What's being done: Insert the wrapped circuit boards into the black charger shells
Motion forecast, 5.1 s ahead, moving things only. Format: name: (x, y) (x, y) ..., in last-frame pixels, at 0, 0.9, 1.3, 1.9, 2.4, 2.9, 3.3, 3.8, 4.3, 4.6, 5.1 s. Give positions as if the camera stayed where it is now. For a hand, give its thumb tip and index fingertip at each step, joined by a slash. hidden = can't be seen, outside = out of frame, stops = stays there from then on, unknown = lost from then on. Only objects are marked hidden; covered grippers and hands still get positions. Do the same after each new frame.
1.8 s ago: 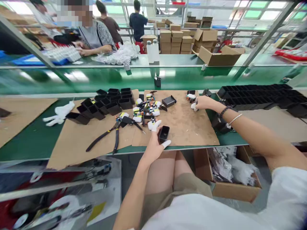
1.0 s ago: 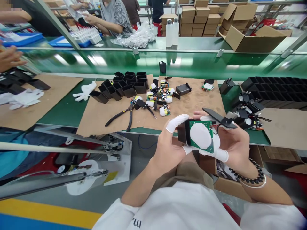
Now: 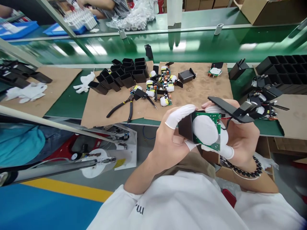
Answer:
black charger shell: (186, 127) (185, 129) (186, 130) (187, 130) (186, 129) (182, 118) (187, 123) (191, 113) (191, 113) (200, 103) (195, 109)
wrapped circuit board with plug cap: (206, 130) (207, 133) (208, 134) (204, 134) (201, 133) (189, 117) (189, 120) (196, 111) (195, 112) (210, 105) (199, 109)
left hand: (196, 133)/(193, 109) (197, 133)/(194, 112) (200, 134)/(198, 113) (211, 146)/(200, 113) (207, 142)/(200, 113) (196, 125)/(185, 107) (195, 136)/(188, 111) (202, 121)/(188, 106) (195, 117)/(188, 106) (178, 127)/(165, 110) (187, 116)/(181, 100)
right hand: (201, 148)/(211, 115) (211, 145)/(212, 107) (204, 142)/(211, 117) (203, 143)/(209, 121) (201, 141)/(208, 121) (186, 123)/(186, 109) (197, 120)/(193, 109) (202, 111)/(199, 106) (192, 115)/(193, 112) (198, 114)/(201, 107) (192, 115)/(194, 106)

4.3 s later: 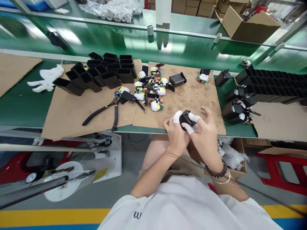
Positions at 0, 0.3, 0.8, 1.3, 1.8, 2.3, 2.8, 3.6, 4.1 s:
black charger shell: (186, 121) (198, 111) (191, 116) (196, 124) (202, 125) (190, 112) (179, 49) (153, 48) (153, 48)
wrapped circuit board with plug cap: (188, 118) (203, 112) (191, 115) (191, 115) hidden hidden hidden hidden hidden
wrapped circuit board with plug cap: (246, 64) (246, 64) (246, 64) (246, 64) (246, 64) (246, 64) (246, 64) (189, 72) hidden
left hand: (188, 123)/(181, 112) (170, 133)/(157, 117) (182, 124)/(175, 106) (188, 109)/(187, 111) (188, 116)/(187, 111) (178, 114)/(178, 111) (166, 123)/(170, 118) (137, 108)/(140, 105) (107, 84)/(112, 84)
right hand: (185, 122)/(186, 118) (192, 121)/(194, 114) (185, 121)/(186, 112) (186, 127)/(192, 112) (198, 119)/(190, 119) (190, 107)/(185, 108) (178, 54)/(181, 52) (203, 91)/(188, 89) unknown

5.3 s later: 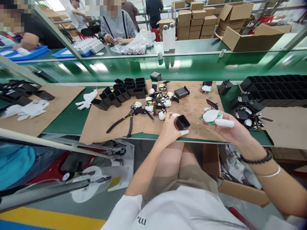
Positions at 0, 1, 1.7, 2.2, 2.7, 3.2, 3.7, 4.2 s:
black charger shell: (182, 123) (194, 131) (195, 131) (194, 131) (195, 131) (193, 131) (186, 130) (188, 139)
wrapped circuit board with plug cap: (211, 116) (204, 138) (203, 138) (201, 137) (200, 138) (199, 136) (193, 128) (188, 134)
left hand: (186, 132)/(181, 118) (196, 135)/(192, 126) (197, 135)/(195, 128) (197, 136)/(193, 128) (196, 136)/(194, 128) (195, 135)/(193, 128) (188, 132)/(188, 122) (189, 155)/(196, 136)
right hand: (211, 121)/(207, 112) (195, 145)/(217, 132) (193, 145)/(211, 133) (193, 144)/(212, 130) (192, 146)/(211, 130) (192, 143)/(206, 130) (187, 132)/(194, 122) (200, 131)/(198, 118)

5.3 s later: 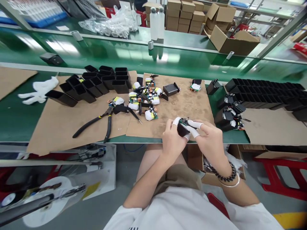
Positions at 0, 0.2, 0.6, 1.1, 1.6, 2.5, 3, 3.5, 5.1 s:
black charger shell: (182, 128) (179, 127) (176, 122) (182, 118) (184, 136) (173, 147) (154, 140) (136, 114) (133, 77)
wrapped circuit board with plug cap: (185, 123) (182, 122) (181, 121) (186, 117) (189, 128) hidden hidden (150, 117) hidden
left hand: (184, 133)/(179, 118) (181, 132)/(179, 118) (154, 136)/(150, 124) (160, 135)/(160, 126) (179, 135)/(178, 121) (183, 153)/(171, 124) (170, 138)/(162, 128) (150, 114)/(156, 115) (180, 132)/(173, 115)
right hand: (192, 126)/(187, 123) (184, 128)/(181, 125) (179, 131)/(177, 126) (178, 127)/(177, 122) (179, 137)/(181, 127) (181, 137)/(176, 133) (182, 135)/(174, 132) (162, 124)/(153, 107) unknown

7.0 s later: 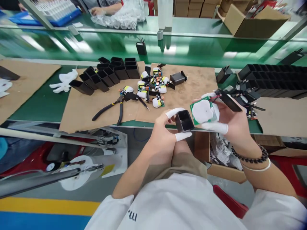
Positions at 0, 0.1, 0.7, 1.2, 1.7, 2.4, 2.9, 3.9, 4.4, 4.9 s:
black charger shell: (184, 121) (183, 123) (182, 132) (181, 132) (179, 132) (179, 133) (178, 135) (181, 124) (186, 118) (182, 116)
wrapped circuit board with plug cap: (203, 111) (200, 120) (198, 133) (196, 134) (195, 135) (193, 135) (191, 138) (187, 122) (192, 115) (184, 113)
left hand: (190, 131)/(183, 110) (192, 134)/(185, 112) (193, 141)/(192, 117) (192, 142)/(189, 117) (190, 141)/(189, 118) (191, 142)/(191, 120) (192, 146)/(191, 122) (187, 134)/(183, 115) (189, 121)/(185, 108) (182, 123)/(178, 108)
right hand: (198, 123)/(205, 99) (196, 134)/(205, 107) (201, 145)/(203, 119) (201, 144)/(199, 119) (197, 144)/(195, 119) (197, 145)/(193, 123) (194, 146)/(190, 126) (194, 122)/(193, 108) (200, 110)/(198, 104) (183, 120)/(184, 112)

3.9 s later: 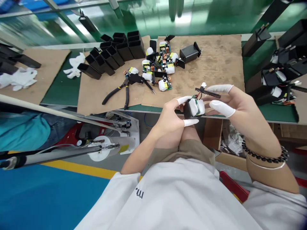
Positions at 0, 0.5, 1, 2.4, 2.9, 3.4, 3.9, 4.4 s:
black charger shell: (189, 110) (196, 103) (191, 100) (194, 95) (195, 95) (196, 94) (195, 97) (198, 101)
wrapped circuit board with plug cap: (196, 107) (204, 99) (195, 98) (197, 91) (198, 91) (199, 91) (199, 95) (205, 100)
left hand: (196, 121)/(193, 99) (199, 107)/(195, 90) (191, 109)/(187, 92) (199, 105)/(192, 89) (199, 105)/(193, 90) (188, 109)/(182, 92) (179, 104)/(175, 92) (185, 89)/(188, 88)
right hand: (205, 106)/(205, 90) (214, 92)/(212, 84) (192, 105)/(194, 95) (201, 95)/(195, 89) (199, 96)/(195, 92) (197, 101)/(201, 92) (194, 103)/(195, 97) (194, 108)/(197, 100)

